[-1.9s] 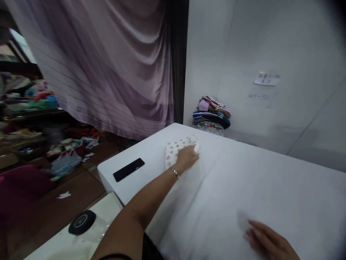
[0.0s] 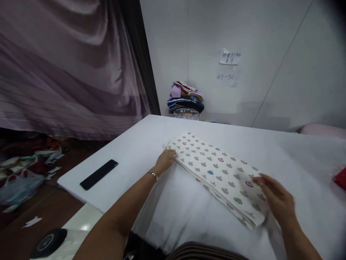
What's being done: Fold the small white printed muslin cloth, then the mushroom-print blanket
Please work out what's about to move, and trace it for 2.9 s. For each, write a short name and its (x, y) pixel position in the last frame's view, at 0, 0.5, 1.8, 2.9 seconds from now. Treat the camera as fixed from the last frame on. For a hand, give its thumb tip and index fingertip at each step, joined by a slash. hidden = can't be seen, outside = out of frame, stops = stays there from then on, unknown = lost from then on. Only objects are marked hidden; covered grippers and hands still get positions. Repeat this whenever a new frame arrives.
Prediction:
mushroom-print white blanket: (216, 173) (219, 169) (234, 170) (213, 191)
left hand: (174, 157)/(177, 154) (180, 156)/(182, 156) (200, 110)/(202, 109) (184, 167)/(197, 170)
right hand: (260, 185)/(261, 177) (231, 197)/(226, 195) unknown

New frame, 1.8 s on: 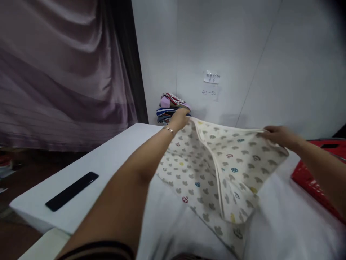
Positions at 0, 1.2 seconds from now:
mushroom-print white blanket: (219, 173) (202, 185)
left hand: (188, 121)/(190, 121) (175, 175)/(187, 177)

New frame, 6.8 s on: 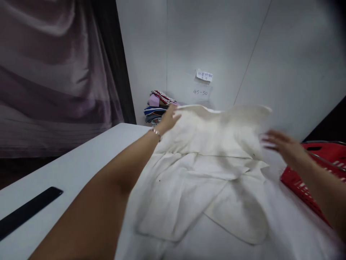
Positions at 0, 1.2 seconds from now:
mushroom-print white blanket: (205, 170) (218, 190)

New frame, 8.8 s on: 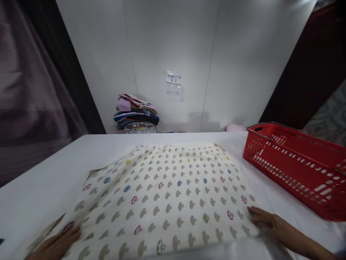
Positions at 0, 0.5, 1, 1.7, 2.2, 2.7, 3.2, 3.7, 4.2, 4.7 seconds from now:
mushroom-print white blanket: (165, 196) (170, 193) (168, 185) (153, 198) (154, 198) (155, 195) stops
right hand: (263, 231)/(251, 220) (228, 154)/(229, 152) (219, 150)/(220, 150) (179, 192)/(177, 184) (183, 177)/(181, 175) (177, 192)/(174, 189) (176, 201)/(170, 198) (176, 207)/(169, 190) (176, 204)/(167, 194) (174, 203)/(171, 196)

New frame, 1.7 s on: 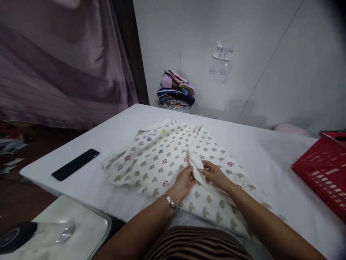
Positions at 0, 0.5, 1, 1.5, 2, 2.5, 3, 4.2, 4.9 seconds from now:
left hand: (195, 168)/(197, 166) (194, 161)/(192, 162) (192, 167)/(190, 169) (193, 169)/(192, 171) (195, 167)/(194, 170) (194, 167)/(194, 169) (195, 168)/(193, 168) (194, 165)/(191, 170) (204, 154)/(204, 159)
right hand: (201, 169)/(200, 163) (209, 158)/(207, 156) (200, 168)/(198, 165) (197, 175)/(192, 171) (196, 179)/(193, 164) (197, 177)/(191, 166) (195, 175)/(194, 169) (194, 178)/(191, 174) (212, 166)/(207, 157)

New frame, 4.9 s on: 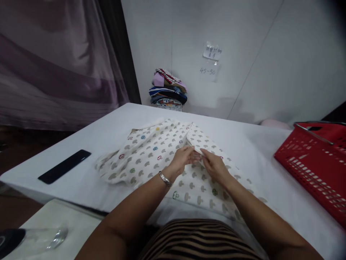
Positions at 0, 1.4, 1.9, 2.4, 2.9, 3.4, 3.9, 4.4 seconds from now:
left hand: (196, 146)/(196, 151) (192, 144)/(196, 144) (178, 157)/(181, 156) (177, 159)/(179, 158) (174, 159)/(177, 159) (174, 160)/(178, 160) (173, 161)/(177, 160) (175, 159)/(178, 159)
right hand: (204, 158)/(199, 150) (241, 182)/(233, 173) (234, 194)/(228, 190) (232, 197)/(228, 198) (225, 202)/(221, 200) (201, 179)/(200, 181) (200, 183)/(197, 185) (201, 183)/(196, 178)

